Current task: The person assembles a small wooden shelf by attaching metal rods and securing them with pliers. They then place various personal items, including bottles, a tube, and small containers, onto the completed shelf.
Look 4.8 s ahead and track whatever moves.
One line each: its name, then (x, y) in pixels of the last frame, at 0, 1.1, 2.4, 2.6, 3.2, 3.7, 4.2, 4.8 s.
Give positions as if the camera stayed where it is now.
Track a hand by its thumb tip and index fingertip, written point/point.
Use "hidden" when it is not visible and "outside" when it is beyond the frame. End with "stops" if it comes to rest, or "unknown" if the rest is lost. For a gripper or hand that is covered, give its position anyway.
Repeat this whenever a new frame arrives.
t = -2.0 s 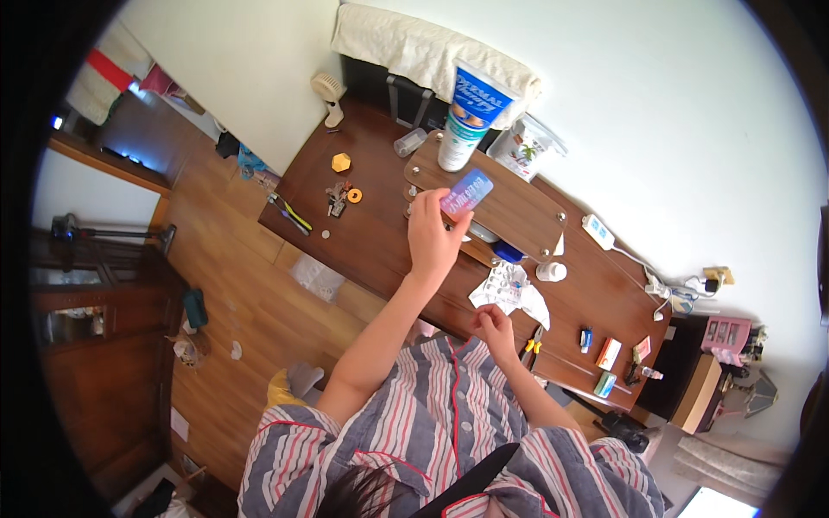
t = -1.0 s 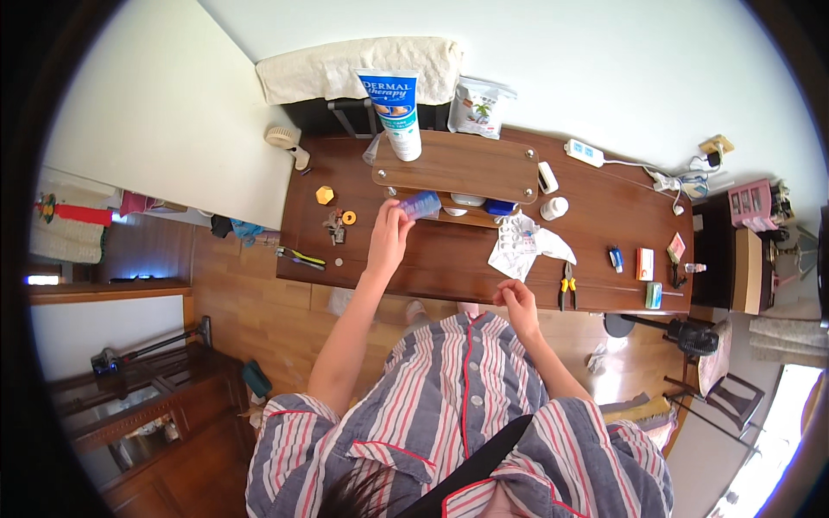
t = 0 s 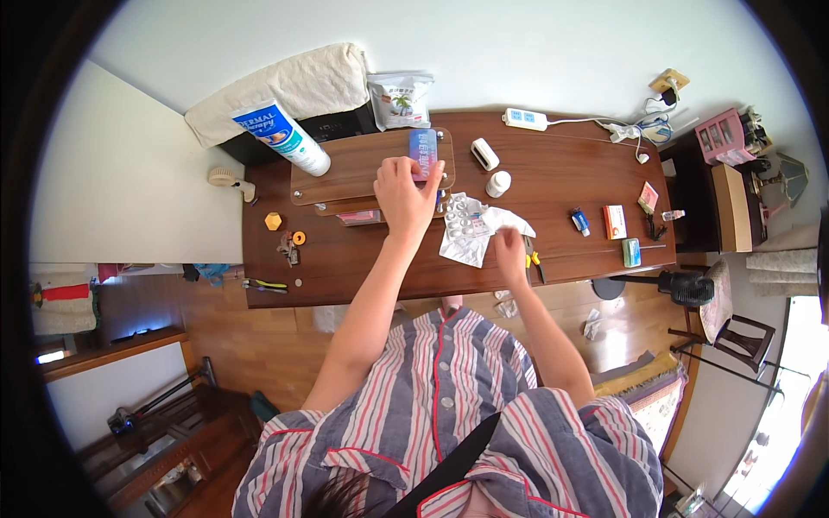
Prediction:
small white pill bottle: (497, 184) (351, 138) (492, 201) (457, 184) (437, 182) (409, 138) (382, 141) (384, 138)
large white pill bottle: (377, 212) (377, 212) (395, 212) (394, 213) (390, 252) (337, 146) (339, 136) (349, 149)
left hand: (440, 166)/(417, 173) (320, 262)/(319, 265) (409, 208)/(375, 194) (407, 210)/(372, 200) (406, 255)/(373, 241) (364, 158)/(309, 136) (363, 145)/(307, 125) (351, 133)/(324, 109)
right hand: (496, 235)/(500, 229) (346, 139)/(348, 114) (511, 193)/(517, 179) (479, 169)/(483, 150) (451, 142)/(467, 160) (412, 124)/(425, 106) (385, 140)/(376, 110) (373, 140)/(378, 110)

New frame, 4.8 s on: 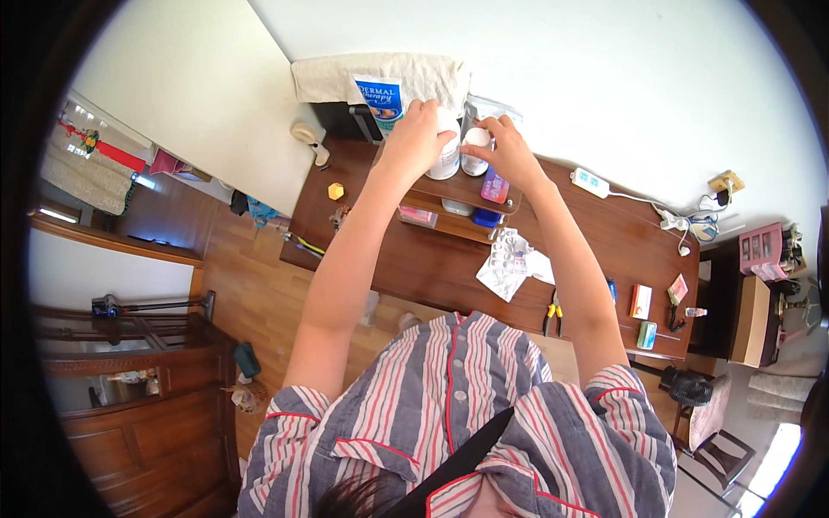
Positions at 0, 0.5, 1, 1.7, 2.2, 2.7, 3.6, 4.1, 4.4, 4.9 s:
small white pill bottle: (475, 152) (477, 158) (490, 152) (506, 280) (482, 250) (476, 232) (470, 228) stops
large white pill bottle: (443, 149) (442, 147) (440, 144) (436, 264) (450, 230) (446, 226) stops
silver pill blister pack: (509, 251) (509, 251) (509, 251) (509, 251) (509, 251) (509, 251) (504, 254) (474, 265) (469, 242) (458, 240)
left hand: (452, 135)/(435, 107) (447, 140)/(448, 111) (447, 135)/(444, 103) (443, 261)/(425, 229) (462, 232)/(435, 216) (461, 228)/(433, 216) (463, 274)/(456, 267) (469, 263)/(476, 259) (456, 253)/(463, 233) (425, 246)/(444, 237)
right hand: (466, 150)/(478, 126) (463, 157)/(480, 134) (489, 139)/(502, 135) (506, 277)/(518, 263) (476, 251)/(490, 238) (468, 229)/(484, 224) (512, 260)/(515, 264) (493, 266)/(494, 270) (487, 266)/(491, 259) (492, 268)/(488, 244)

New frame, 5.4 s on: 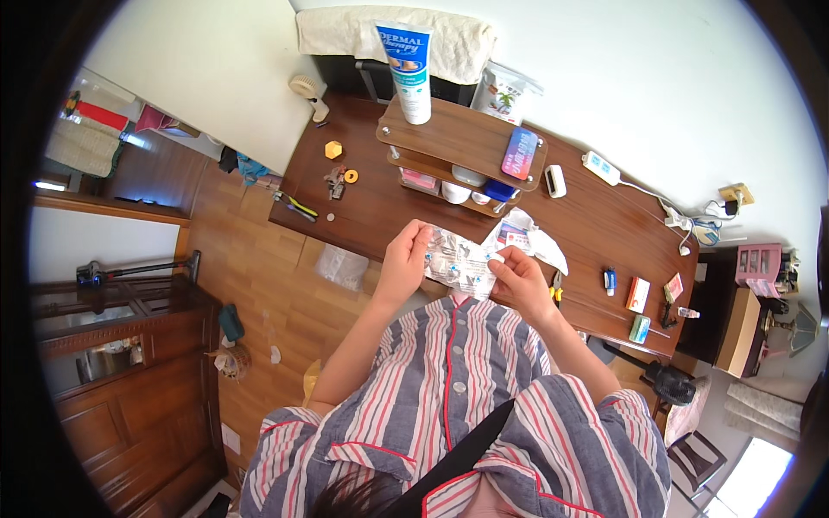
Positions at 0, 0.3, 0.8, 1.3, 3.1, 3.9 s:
silver pill blister pack: (460, 262) (423, 254) (479, 140) (476, 138) stops
left hand: (428, 231)/(432, 242) (400, 222)/(404, 229) (356, 231)/(362, 229) (354, 243)/(361, 240) (346, 191)/(332, 181) (347, 157)/(342, 142)
right hand: (492, 262)/(491, 264) (458, 258)/(458, 260) (497, 170)/(507, 174) (497, 168)/(505, 180) (493, 274)/(502, 264) (423, 289)/(430, 282)

